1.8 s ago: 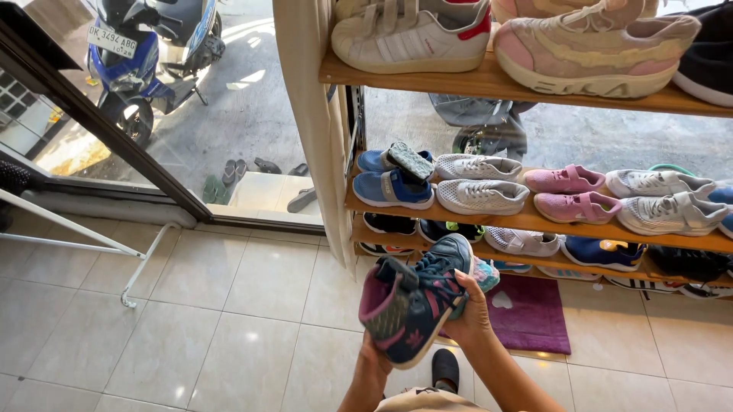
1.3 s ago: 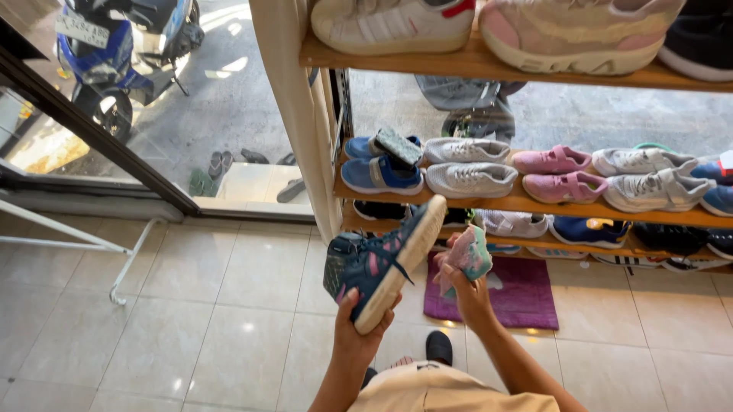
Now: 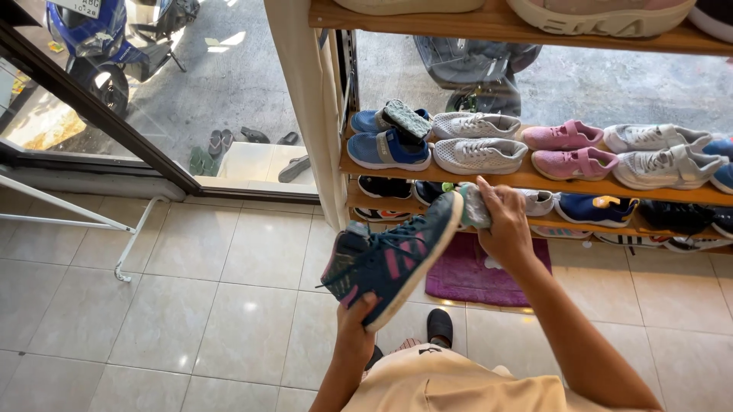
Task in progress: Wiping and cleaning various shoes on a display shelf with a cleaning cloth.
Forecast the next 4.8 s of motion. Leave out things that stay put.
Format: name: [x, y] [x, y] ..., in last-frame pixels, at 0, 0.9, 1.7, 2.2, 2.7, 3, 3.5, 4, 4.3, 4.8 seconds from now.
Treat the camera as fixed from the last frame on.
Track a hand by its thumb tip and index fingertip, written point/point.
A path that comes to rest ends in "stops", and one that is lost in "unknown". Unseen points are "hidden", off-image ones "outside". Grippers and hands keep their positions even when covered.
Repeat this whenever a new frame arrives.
navy high-top sneaker with pink stripes: [392, 261] [421, 250] hidden hidden outside outside outside hidden hidden hidden
teal and pink sponge: [474, 206] [475, 247] hidden hidden outside outside outside outside [660, 105] [500, 216]
gray-green and black sponge: [407, 119] [407, 119] [407, 119] [407, 119] [407, 119] [407, 119] [407, 119] [407, 119] [407, 119] [398, 137]
left hand: [370, 294]/[377, 281] [426, 273]/[429, 256] [473, 126]/[472, 110] outside outside outside outside outside [421, 120]/[402, 99] [403, 145]/[382, 148]
right hand: [475, 219]/[481, 179] [446, 258]/[448, 256] unknown

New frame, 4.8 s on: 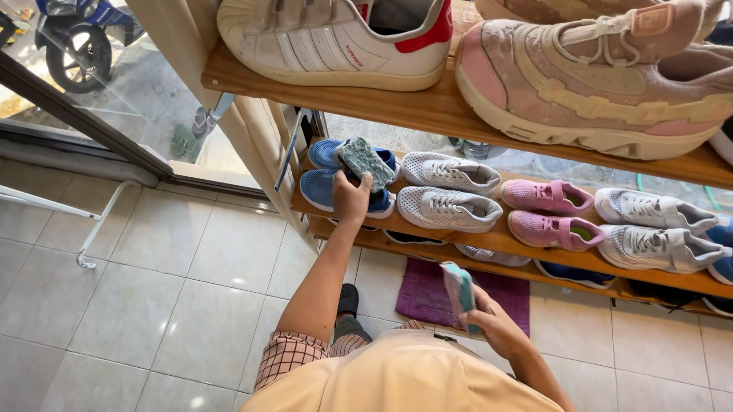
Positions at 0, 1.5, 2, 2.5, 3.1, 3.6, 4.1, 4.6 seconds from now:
teal and pink sponge: [459, 295] hidden hidden hidden [316, 138] stops
gray-green and black sponge: [366, 164] [310, 253] [323, 242] [315, 234] [429, 253] [514, 309] [499, 321] [467, 329]
white velcro sneaker with red heel: [334, 44] [334, 44] [334, 44] [334, 44] [334, 44] [329, 30] [305, 22] [282, 213]
left hand: [371, 174]/[348, 173] [301, 261]/[308, 249] [312, 249]/[319, 241] [304, 241]/[311, 231] [389, 193]/[379, 170] [464, 61]/[406, 59] [393, 90]/[314, 52] [281, 279]/[246, 271]
right hand: [464, 315]/[457, 286] [362, 130]/[359, 113] [348, 128]/[346, 111] [339, 159]/[344, 150] [435, 266]/[425, 243] [545, 314]/[500, 283] [523, 329]/[481, 298] [471, 364]/[470, 273]

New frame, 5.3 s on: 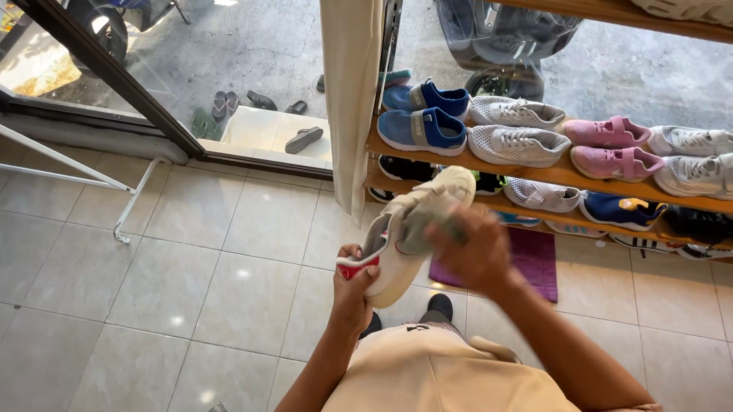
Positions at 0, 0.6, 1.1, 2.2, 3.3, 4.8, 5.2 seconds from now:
gray-green and black sponge: [428, 224] [404, 294] [478, 192] [447, 193] [461, 193] [436, 258] [521, 177]
white velcro sneaker with red heel: [403, 235] [400, 237] [390, 243] [393, 252] [392, 258] [409, 245] [416, 159]
left hand: [373, 266]/[359, 251] [361, 275]/[349, 258] [358, 283]/[342, 264] [387, 308]/[375, 311] [378, 314]/[356, 313] [360, 273]/[392, 259] [386, 223]/[361, 207]
right hand: [442, 237]/[437, 224] [420, 269]/[436, 245] [473, 217]/[472, 198] [446, 228]/[426, 209] [465, 220]/[463, 191] [447, 247]/[447, 243] [520, 196]/[540, 159]

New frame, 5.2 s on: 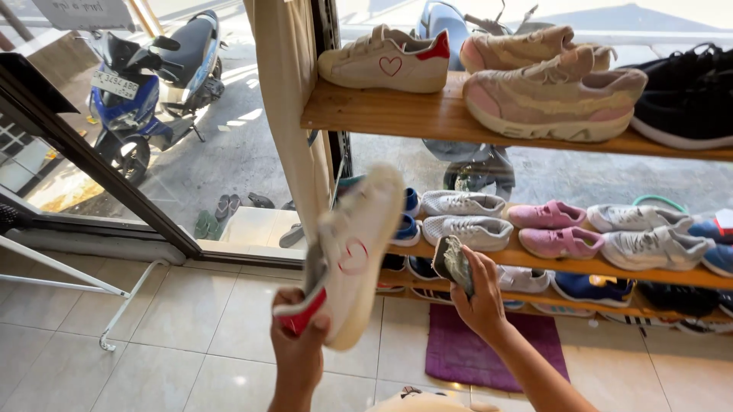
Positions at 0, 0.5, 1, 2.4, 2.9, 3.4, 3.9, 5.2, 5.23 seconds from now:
gray-green and black sponge: [455, 264] [510, 253] [535, 175] [425, 75] [503, 132] [587, 207] [590, 302] [489, 402] [502, 399]
white velcro sneaker with red heel: [349, 257] [375, 100] [374, 91] [363, 104] [357, 90] [377, 87] [377, 87] hidden hidden
white velcro sneaker with red heel: [384, 63] [384, 63] [384, 63] [400, 42] [466, 61] [507, 136] [424, 265] outside outside
left hand: [320, 318]/[305, 303] [438, 128]/[391, 119] [442, 118]/[400, 102] [433, 128]/[401, 116] [437, 116]/[399, 102] [452, 158]/[429, 129] [410, 290]/[451, 271] outside outside
right hand: [459, 282]/[467, 248] [510, 269]/[519, 240] [533, 202]/[545, 139] [439, 72]/[438, 53] [504, 129]/[526, 99] [528, 217]/[588, 193] [515, 331]/[551, 272] outside/[500, 393] outside/[518, 375]

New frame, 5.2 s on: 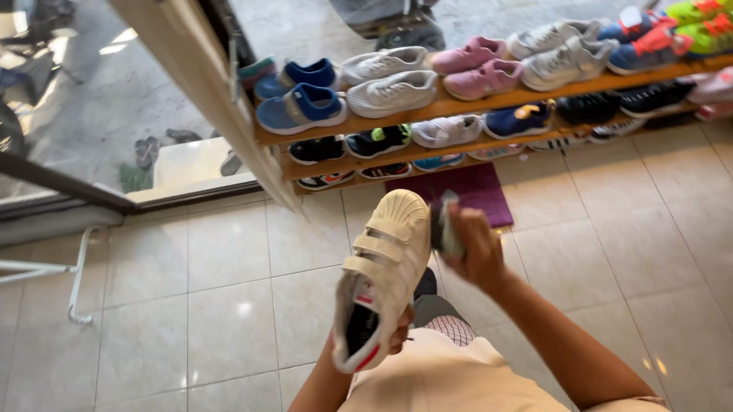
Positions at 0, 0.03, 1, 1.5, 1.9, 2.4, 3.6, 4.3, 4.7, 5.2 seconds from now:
gray-green and black sponge: [444, 225] [455, 220] [541, 154] [496, 170] [468, 186] [497, 193] [487, 161] [481, 154] [470, 213] [494, 206]
white velcro sneaker with red heel: [381, 278] [384, 282] [511, 228] [492, 231] [463, 215] [462, 211] [460, 204] [456, 208] [435, 193] [426, 165]
left hand: [353, 271]/[408, 300] [357, 273]/[412, 301] [498, 238]/[479, 215] [477, 237]/[469, 223] [443, 212]/[431, 198] [416, 206]/[450, 193] [464, 237]/[420, 217] [460, 240]/[417, 223] [453, 228]/[408, 217] [412, 175]/[403, 169]
right hand: [437, 256]/[452, 215] [448, 239]/[465, 196] [530, 195]/[531, 163] [495, 171]/[487, 175] [481, 204]/[473, 176] [491, 218]/[496, 199] [489, 181]/[482, 160] [482, 177]/[477, 153] [484, 237]/[469, 210] [503, 224]/[491, 175]

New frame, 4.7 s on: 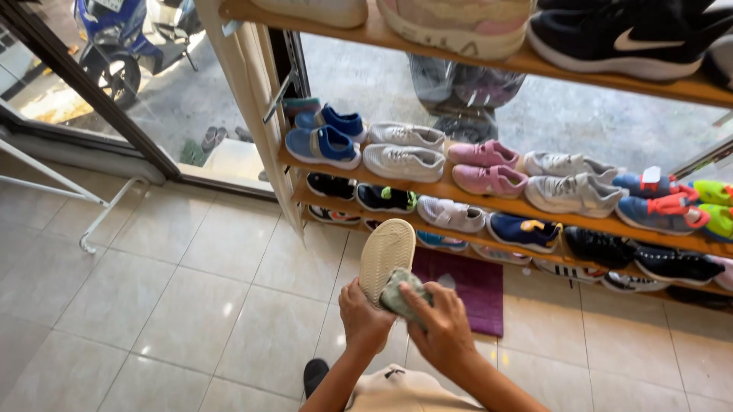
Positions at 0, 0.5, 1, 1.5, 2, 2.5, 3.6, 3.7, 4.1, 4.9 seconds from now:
gray-green and black sponge: [404, 294] [428, 298] [448, 174] [482, 96] [401, 12] outside [488, 90] [478, 109] [485, 262] [360, 362]
white velcro sneaker with red heel: [386, 263] [371, 232] [344, 110] outside outside outside outside outside hidden hidden
beige and pink Fila sneaker: [456, 25] [456, 25] [456, 25] [456, 25] [456, 25] [456, 25] [458, 33] [451, 52] [458, 205] [351, 292]
left hand: [398, 304]/[361, 276] [369, 237]/[371, 231] [361, 155]/[373, 129] [355, 46]/[334, 2] [364, 42]/[345, 19] [370, 40]/[352, 22] [393, 96]/[366, 59] [418, 134]/[391, 95] [454, 235]/[437, 199] [337, 310]/[361, 297]
right hand: [410, 323]/[401, 290] [434, 319]/[433, 266] [419, 196]/[447, 125] [478, 114]/[482, 76] [419, 7]/outside [403, 16]/outside [492, 99]/[504, 60] [465, 127]/[493, 84] [475, 268]/[503, 246] [367, 362]/[363, 341]

